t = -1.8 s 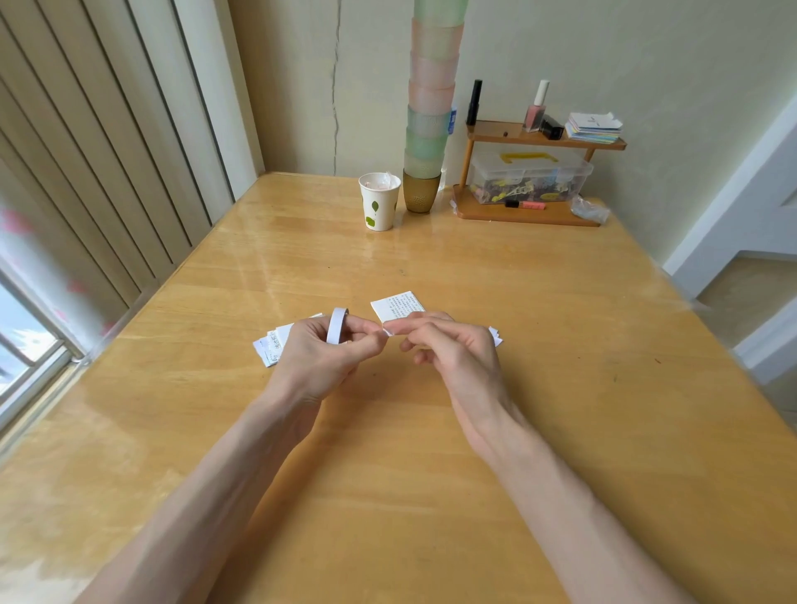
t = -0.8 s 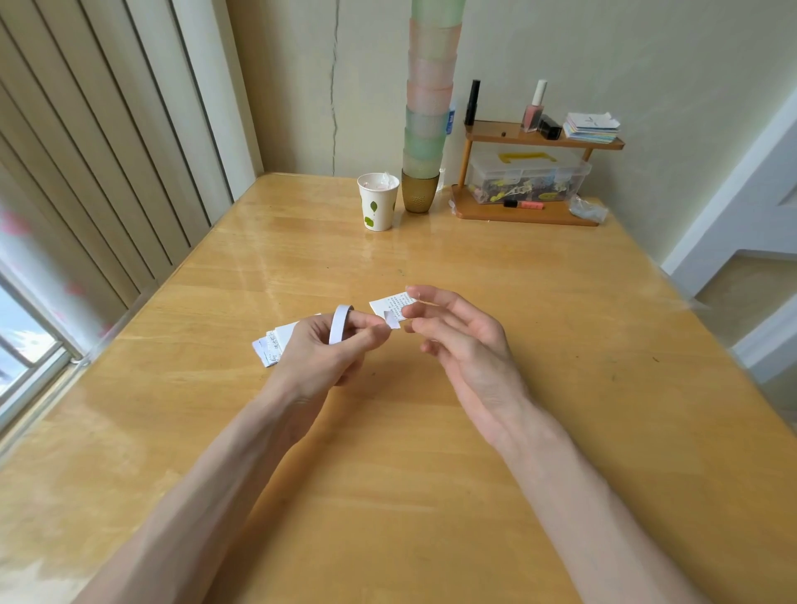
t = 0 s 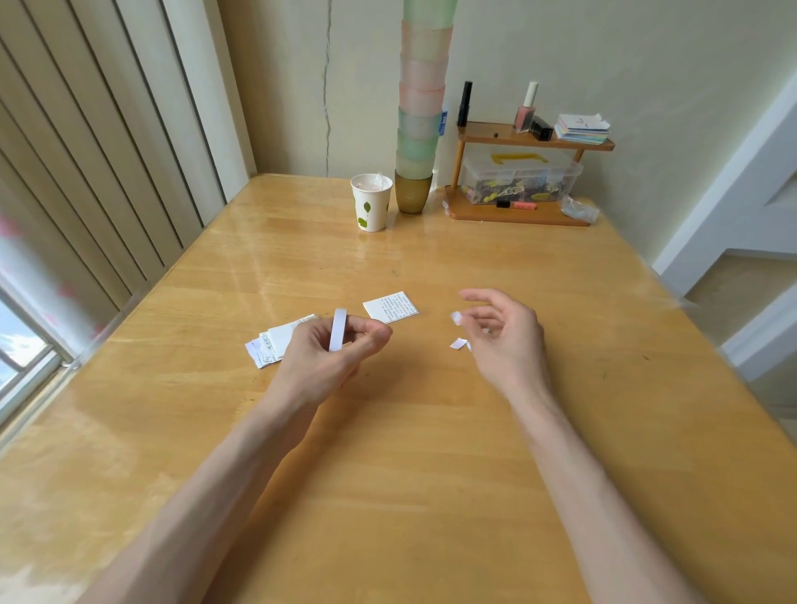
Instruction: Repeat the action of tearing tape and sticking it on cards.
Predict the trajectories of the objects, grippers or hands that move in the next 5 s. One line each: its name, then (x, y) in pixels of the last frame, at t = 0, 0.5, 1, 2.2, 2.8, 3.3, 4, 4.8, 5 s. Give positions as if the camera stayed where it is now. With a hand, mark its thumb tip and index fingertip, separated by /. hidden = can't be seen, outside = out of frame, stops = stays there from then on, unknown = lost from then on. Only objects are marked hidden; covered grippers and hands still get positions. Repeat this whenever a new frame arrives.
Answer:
white tape roll: (339, 330) (333, 326) (297, 308) (305, 323) (329, 335) (328, 337) (332, 324) (319, 320) (315, 319)
small white tape backing scrap: (457, 318) (457, 335) hidden hidden hidden hidden hidden hidden hidden
white printed card: (390, 308) (390, 308) (390, 308) (368, 328) (391, 368) (403, 381) (395, 384) stops
left hand: (384, 329)/(384, 343) (368, 321)/(380, 335) (330, 305)/(349, 305) (356, 314)/(355, 316) (379, 349)/(367, 358) (383, 370)/(369, 350) (386, 325)/(386, 324) (374, 327)/(367, 337) (370, 322)/(363, 333)
right hand: (468, 319)/(458, 297) (482, 330)/(476, 306) (368, 309)/(389, 264) (361, 340)/(376, 287) (403, 350)/(410, 313) (409, 368)/(411, 326) (403, 347)/(387, 340) (392, 350)/(379, 336) (387, 357)/(374, 329)

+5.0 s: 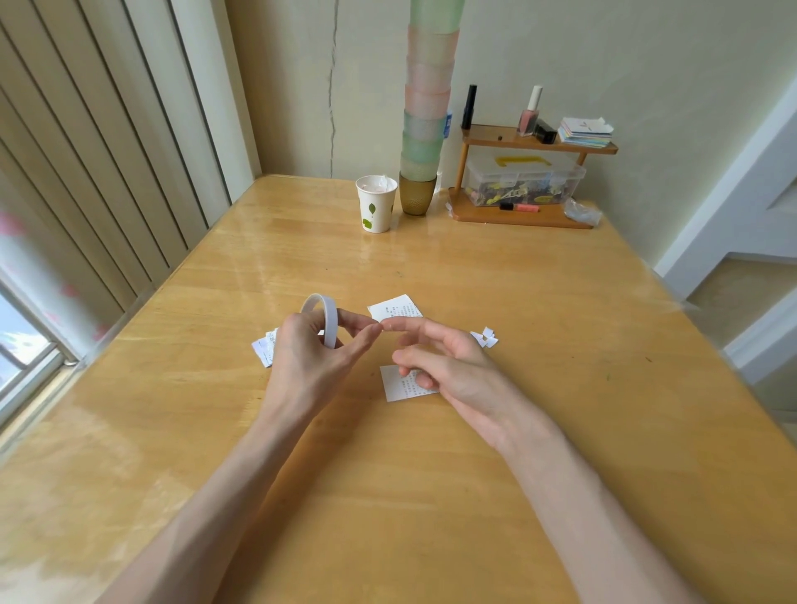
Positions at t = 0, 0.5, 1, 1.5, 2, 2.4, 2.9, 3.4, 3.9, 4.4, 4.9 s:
white tape roll: (323, 319) (318, 315) (319, 316) (330, 323) (340, 328) (343, 329) (306, 314) (323, 322) (327, 324) (337, 332) (340, 341)
small clear piece of adhesive tape: hidden hidden hidden hidden (398, 332) (398, 333) (414, 330) (408, 368) (403, 376) (405, 376) hidden
left hand: (377, 322)/(370, 333) (370, 318)/(363, 330) (369, 317)/(362, 328) (380, 321)/(375, 332) (390, 333)/(385, 344) (393, 334)/(388, 343) (344, 310)/(348, 298) (361, 327)/(367, 317) (360, 330)/(367, 328) (381, 355)/(379, 340) (401, 374)/(390, 350)
right hand: (394, 357)/(381, 329) (385, 358)/(376, 312) (379, 357)/(373, 308) (405, 327)/(403, 308) (402, 331)/(402, 327) (403, 333)/(404, 335) (420, 327)/(420, 331) (413, 355)/(411, 367) (412, 368)/(412, 377) (408, 367)/(412, 378) (406, 368)/(408, 380)

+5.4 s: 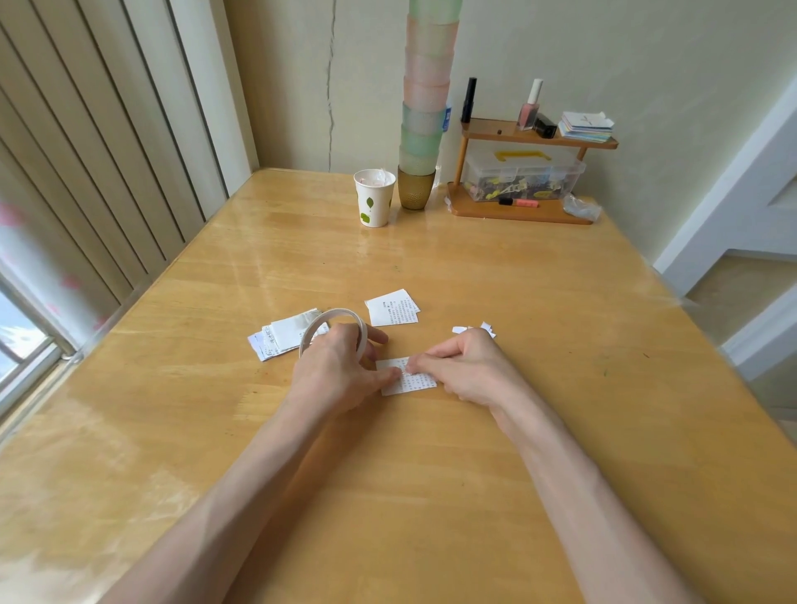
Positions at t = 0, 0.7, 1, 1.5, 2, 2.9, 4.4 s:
left hand: (399, 368)/(382, 342) (397, 367)/(381, 338) (396, 368)/(379, 337) (398, 368)/(379, 339) (397, 367)/(377, 340) (406, 384)/(391, 350) (406, 384)/(386, 349)
right hand: (408, 363)/(412, 373) (424, 358)/(411, 371) (427, 358)/(412, 372) (402, 359)/(407, 349) (406, 361)/(406, 352) (414, 348)/(411, 340) (399, 367)/(406, 328)

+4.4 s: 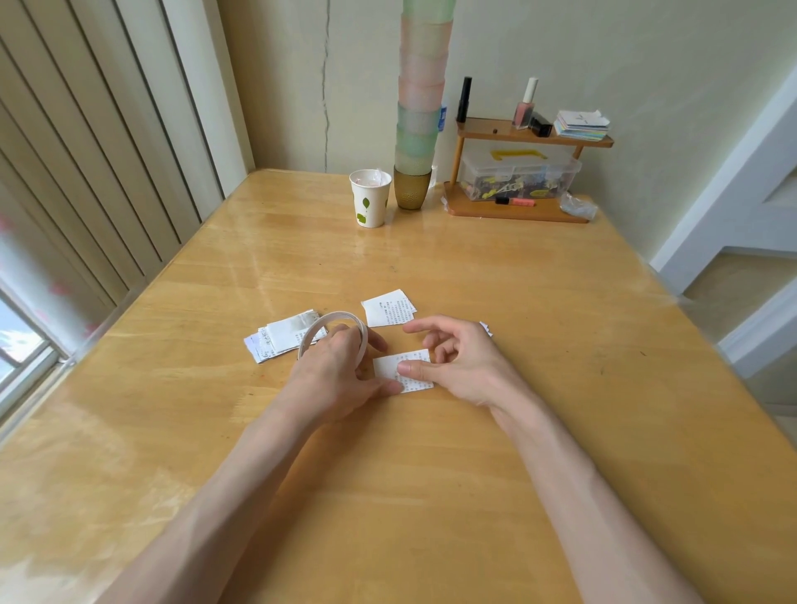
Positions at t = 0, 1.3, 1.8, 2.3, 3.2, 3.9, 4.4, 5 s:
white tape roll: (335, 336) (328, 341) (312, 311) (296, 307) (280, 304) (302, 314) (276, 313) (319, 325)
white printed card: (403, 372) (385, 391) stops
white printed card: (387, 309) (378, 315) (376, 323) (401, 359) (393, 375) stops
left hand: (402, 385)/(383, 349) (383, 378)/(364, 377) (365, 315)/(362, 323) (342, 313)/(346, 316) (333, 312)/(332, 318) (355, 340)/(355, 328) (319, 329)/(327, 323) (382, 367)/(368, 348)
right hand: (395, 368)/(402, 329) (390, 323)/(397, 319) (381, 336)/(389, 308) (409, 343)/(411, 338) (400, 352)/(401, 352) (399, 356)/(402, 352) stops

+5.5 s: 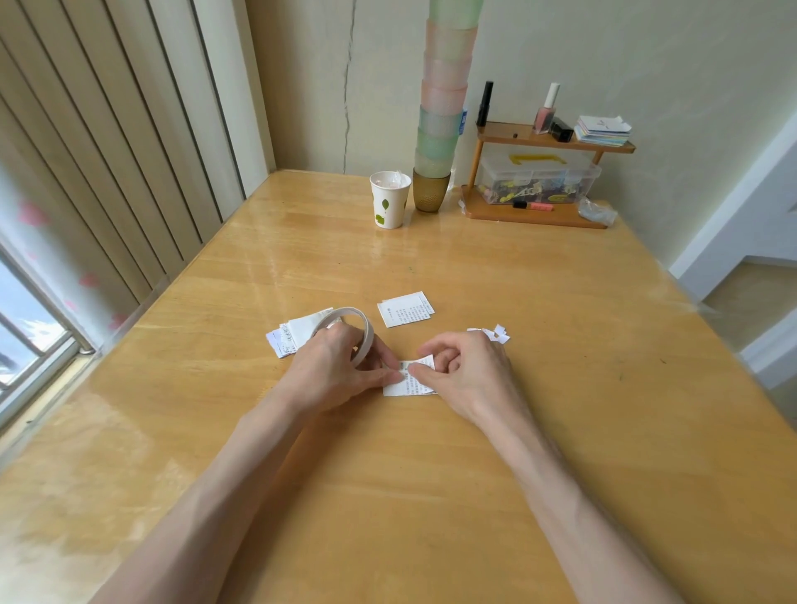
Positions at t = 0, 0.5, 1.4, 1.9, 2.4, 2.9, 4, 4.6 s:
white tape roll: (345, 333) (344, 332) (341, 330) (354, 327) (355, 321) stops
white printed card: (408, 377) (410, 379) (410, 378) (412, 348) (410, 339) (413, 336) (421, 319) (413, 324)
left hand: (404, 373)/(392, 369) (404, 373)/(390, 367) (408, 386)/(390, 354) (405, 349)/(389, 362) (406, 326)/(391, 352) (411, 325)/(397, 350) (409, 321)/(402, 343) (407, 318)/(399, 340)
right hand: (415, 366)/(421, 355) (410, 364)/(416, 344) (406, 391)/(413, 364) (412, 359)/(419, 316) (416, 331)/(415, 340) (421, 325)/(424, 325) (425, 320)/(430, 335) (416, 331)/(421, 336)

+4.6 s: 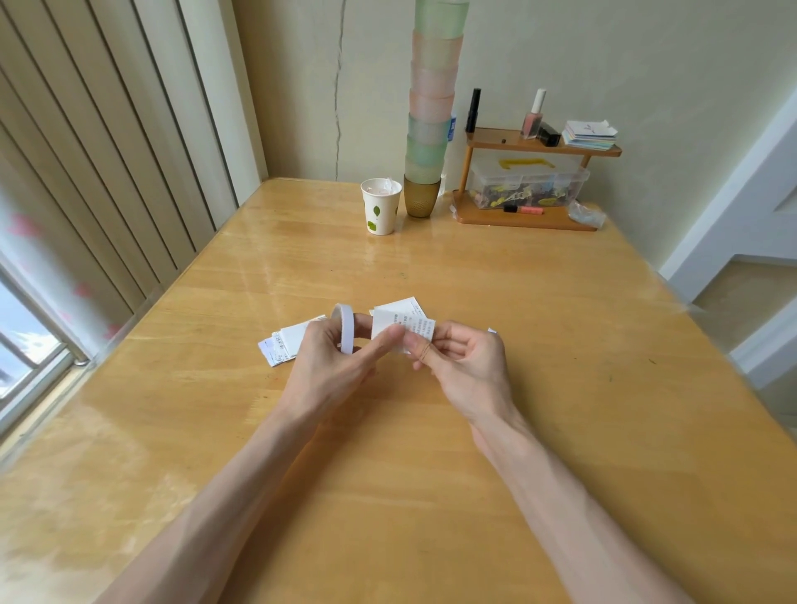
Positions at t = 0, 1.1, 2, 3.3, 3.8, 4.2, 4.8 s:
white tape roll: (344, 328) (337, 325) (265, 294) (393, 334) (394, 326) (385, 328) (382, 324)
white printed card: (402, 330) (396, 339) (363, 323) (301, 333) stops
left hand: (397, 324)/(389, 346) (390, 321)/(381, 346) (325, 282)/(322, 277) (399, 355)/(414, 359) (397, 352)/(424, 345) (401, 359)/(411, 369) (405, 345)/(398, 369)
right hand: (406, 337)/(411, 342) (412, 331)/(419, 337) (387, 326)/(394, 322) (421, 324)/(413, 311) (425, 310)/(409, 301) (405, 328)/(402, 317) (402, 329)/(409, 304)

